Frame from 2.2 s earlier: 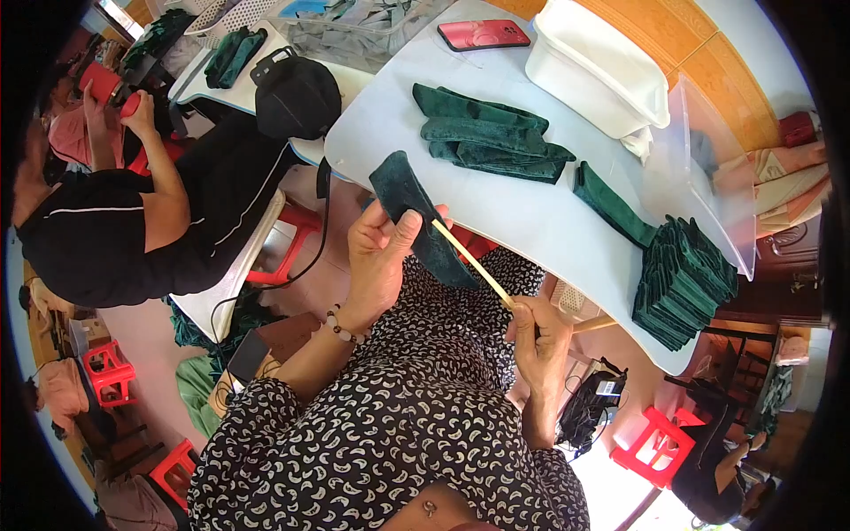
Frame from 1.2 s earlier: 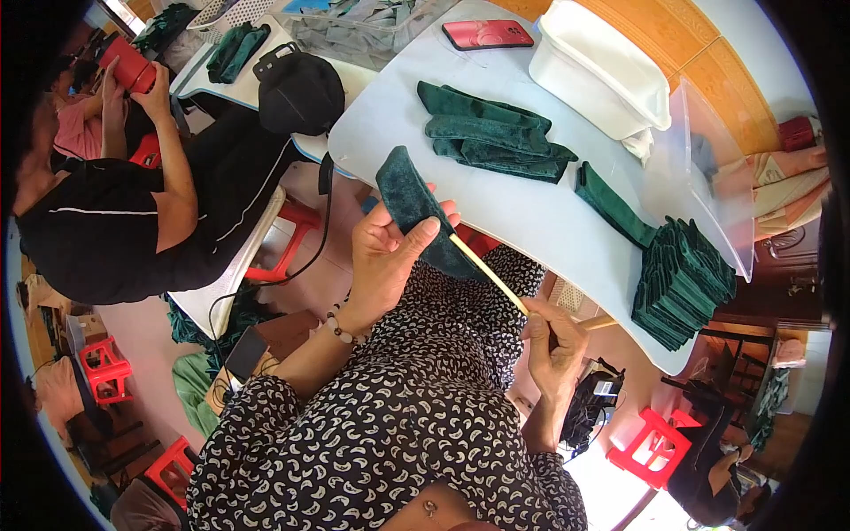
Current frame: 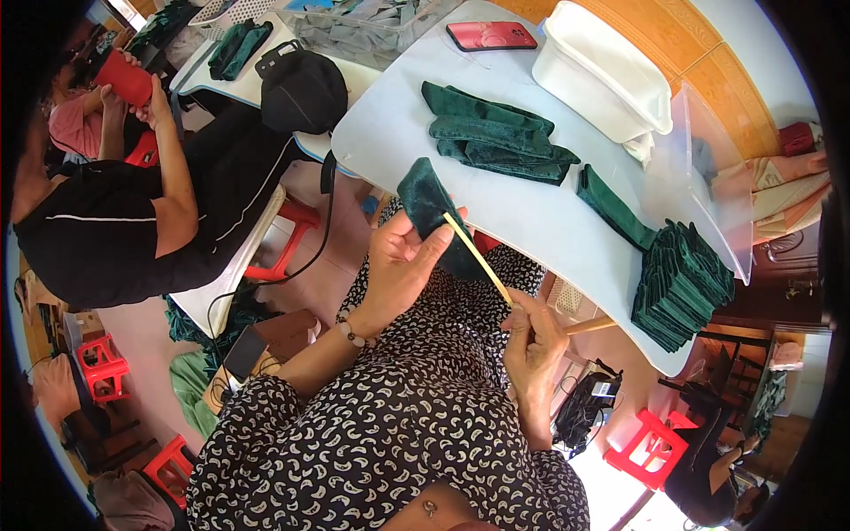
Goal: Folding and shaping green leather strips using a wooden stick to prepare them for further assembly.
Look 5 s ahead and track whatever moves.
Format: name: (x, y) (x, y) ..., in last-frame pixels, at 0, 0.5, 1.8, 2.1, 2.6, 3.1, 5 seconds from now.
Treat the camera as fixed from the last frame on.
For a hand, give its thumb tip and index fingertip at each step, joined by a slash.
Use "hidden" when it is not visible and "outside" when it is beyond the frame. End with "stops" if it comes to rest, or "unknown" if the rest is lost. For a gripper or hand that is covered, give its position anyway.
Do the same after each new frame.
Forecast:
dark green fabric strip: (437, 219) (450, 242) (454, 234) (438, 213) (431, 214) (433, 220) (484, 277)
thin wooden stick: (482, 263) (492, 192) (512, 183) (485, 219) (482, 263) (478, 262) hidden
left hand: (452, 231)/(453, 203) (471, 258)/(468, 216) (459, 245)/(462, 219) (444, 226)/(442, 198) (435, 215)/(431, 188) (442, 224)/(442, 204) (481, 277)/(487, 265)
right hand: (520, 309)/(517, 290) (482, 252)/(479, 247) (488, 237)/(480, 245) (508, 262)/(499, 253) (515, 304)/(514, 282) (507, 299)/(503, 282) (482, 294)/(468, 295)

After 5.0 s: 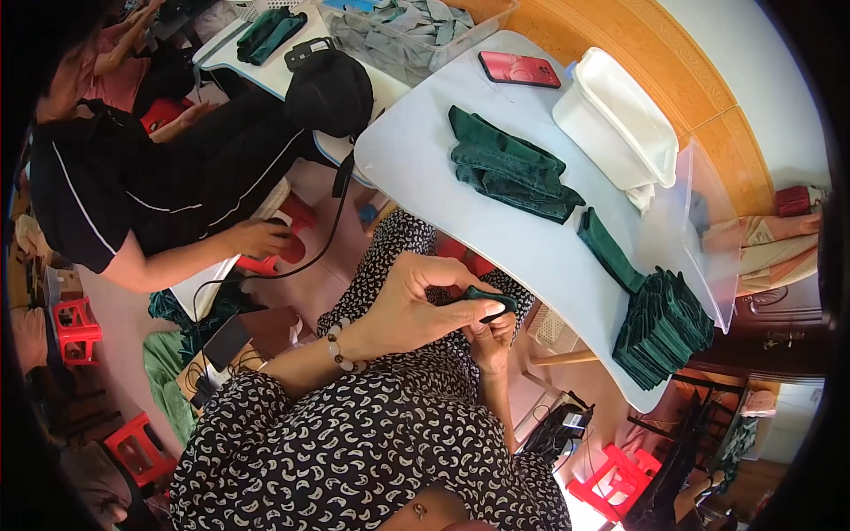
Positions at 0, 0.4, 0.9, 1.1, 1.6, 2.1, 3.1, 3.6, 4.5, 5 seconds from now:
dark green fabric strip: (489, 303) (463, 261) (456, 271) (452, 270) (452, 265) (449, 279) (456, 298) (455, 291) (441, 293) (474, 266)
thin wooden stick: hidden (493, 300) (474, 304) (473, 304) (470, 301) (468, 307) (459, 325) (460, 316) (461, 315) (477, 302)
left hand: (487, 302)/(493, 291) (445, 271)/(462, 221) (453, 268)/(470, 240) (447, 265)/(465, 237) (447, 260)/(461, 232) (452, 266)/(465, 248) (458, 279)/(468, 266) (454, 280)/(457, 265) (451, 286)/(458, 269) (441, 269)/(442, 234)
right hand: (478, 317)/(463, 317) (488, 302)/(501, 291) (475, 312)/(471, 301) (472, 312)/(469, 301) (471, 307)/(464, 300) (475, 309)/(456, 312) (469, 323)/(445, 330) (467, 314)/(443, 320) (468, 315)/(452, 318) (473, 305)/(475, 300)

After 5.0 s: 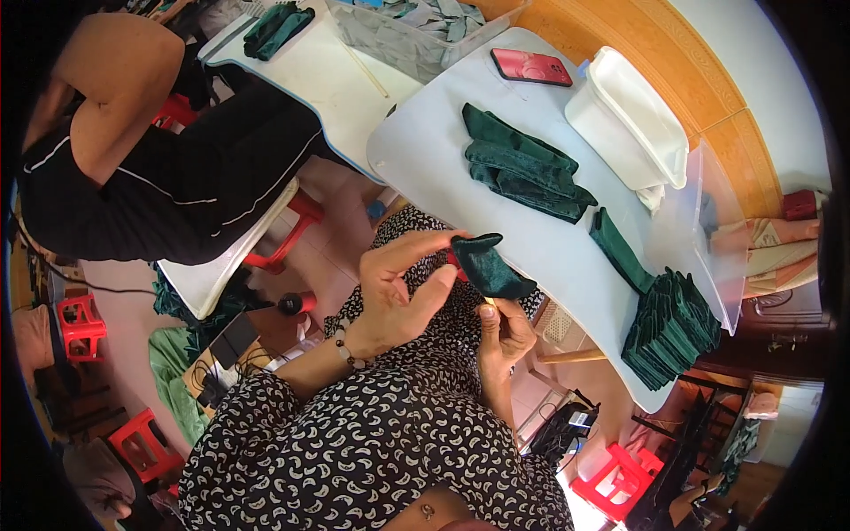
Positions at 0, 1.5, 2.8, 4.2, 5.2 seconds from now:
dark green fabric strip: (489, 267) (465, 272) (501, 274) (555, 262) (624, 249)
thin wooden stick: (489, 301) (467, 310) (524, 244) (576, 268) (652, 242)
left hand: (456, 270)/(457, 234) (463, 263)/(464, 262) (514, 278)/(520, 268) (490, 287)/(505, 251) (604, 209)/(604, 193)
right hand: (485, 305)/(486, 300) (464, 315)/(461, 313) (507, 280)/(516, 267) (578, 295)/(597, 275) (665, 282)/(673, 277)

